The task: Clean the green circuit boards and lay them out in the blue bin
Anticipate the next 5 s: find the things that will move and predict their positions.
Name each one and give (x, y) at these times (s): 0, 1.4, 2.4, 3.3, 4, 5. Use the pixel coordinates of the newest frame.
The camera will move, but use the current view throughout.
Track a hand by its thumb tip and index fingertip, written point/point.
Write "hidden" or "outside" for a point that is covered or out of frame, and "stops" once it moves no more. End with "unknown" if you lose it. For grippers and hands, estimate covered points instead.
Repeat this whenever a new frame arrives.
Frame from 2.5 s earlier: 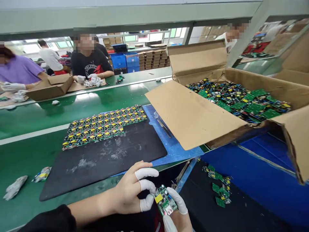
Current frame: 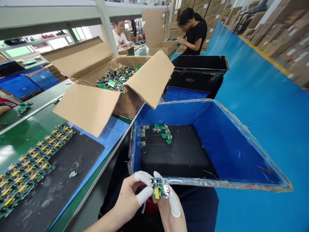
green circuit board: (160, 188) (146, 137) (146, 145) (147, 146) (145, 145) (145, 143)
left hand: (154, 188)/(151, 187) (151, 139)/(148, 137) (149, 140)/(148, 137) (151, 155)/(151, 151) (150, 154)/(149, 149) (151, 151)/(149, 147)
right hand: (169, 186)/(156, 176) (168, 159)/(166, 156) stops

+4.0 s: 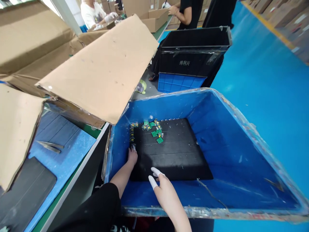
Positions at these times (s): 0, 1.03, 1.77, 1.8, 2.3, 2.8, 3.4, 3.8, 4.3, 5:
large blue plastic bin: (183, 155) (183, 155) (183, 155) (183, 155) (167, 156) (164, 163) (167, 167) (172, 160) (178, 153) (178, 153)
right hand: (152, 175)/(151, 166) (152, 175)/(151, 166) (153, 173)/(153, 165) (154, 173)/(154, 165) (152, 182)/(157, 180) (158, 189)/(164, 190) unknown

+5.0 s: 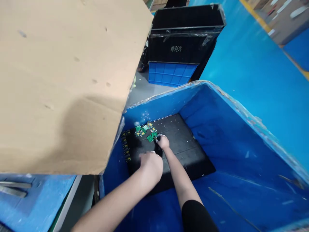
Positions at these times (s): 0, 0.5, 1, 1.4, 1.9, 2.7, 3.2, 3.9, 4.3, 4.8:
green circuit board: (156, 139) (153, 145) stops
green circuit board: (150, 138) (148, 140) (147, 144) stops
green circuit board: hidden (163, 139) (154, 140) (156, 138) (159, 135) (164, 140) stops
green circuit board: hidden (146, 128) (146, 128) (147, 129) (148, 136) stops
left hand: (159, 164)/(157, 160) (151, 150)/(150, 145) (148, 145)/(146, 141) (148, 134)/(147, 130) (153, 145)/(152, 142) (148, 128)/(146, 125) (151, 136)/(150, 131) (146, 138)/(145, 132) (142, 136)/(141, 132) (145, 138)/(144, 135)
right hand: (156, 139)/(158, 136) (162, 141)/(164, 135) (152, 140)/(153, 137) (154, 135)/(155, 129) (158, 135)/(160, 132) (148, 134)/(148, 129) (177, 140)/(183, 137) (197, 155)/(202, 156) (166, 141)/(169, 136) (171, 144)/(174, 140)

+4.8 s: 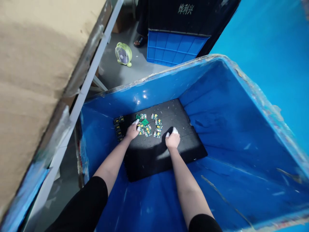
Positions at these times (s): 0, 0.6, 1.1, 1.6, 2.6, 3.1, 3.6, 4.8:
green circuit board: (138, 118) (137, 118) (130, 117) (129, 118) (130, 119) (129, 117) (126, 117) hidden
left hand: (139, 125)/(138, 122) (141, 121)/(139, 117) (137, 124)/(133, 120) (135, 123)/(132, 118) (136, 120)/(133, 116) (138, 122)/(134, 117) (135, 123)/(132, 118) (155, 124)/(151, 119)

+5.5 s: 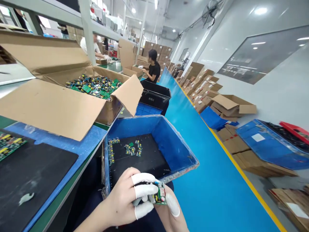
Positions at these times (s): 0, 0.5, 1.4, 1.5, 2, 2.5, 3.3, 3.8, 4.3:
green circuit board: (158, 193) (149, 182) (155, 178) (155, 178) (152, 175) (116, 168) (89, 167) (109, 173) (139, 167)
left hand: (150, 196)/(157, 189) (144, 186)/(145, 183) (146, 177)/(149, 174) (145, 176)/(148, 174) (140, 177)/(143, 175) (107, 176)/(109, 171) outside (106, 185)/(99, 163) (136, 171)/(140, 156)
right hand: (165, 190)/(151, 178) (152, 183)/(141, 172) (157, 187)/(152, 171) (157, 187)/(152, 171) (157, 174)/(149, 165) (117, 172)/(118, 162) (91, 159)/(83, 163) (114, 165)/(103, 163) unknown

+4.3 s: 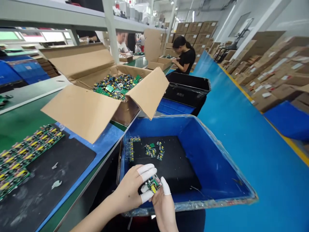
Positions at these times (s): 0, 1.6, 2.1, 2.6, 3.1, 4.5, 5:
green circuit board: (153, 184) (145, 139) (144, 139) stops
left hand: (149, 187)/(155, 170) (145, 144)/(144, 141) (146, 145)/(145, 142) (143, 144)/(143, 141) (149, 149)/(149, 145) (151, 145)/(150, 142) (155, 147)/(154, 144)

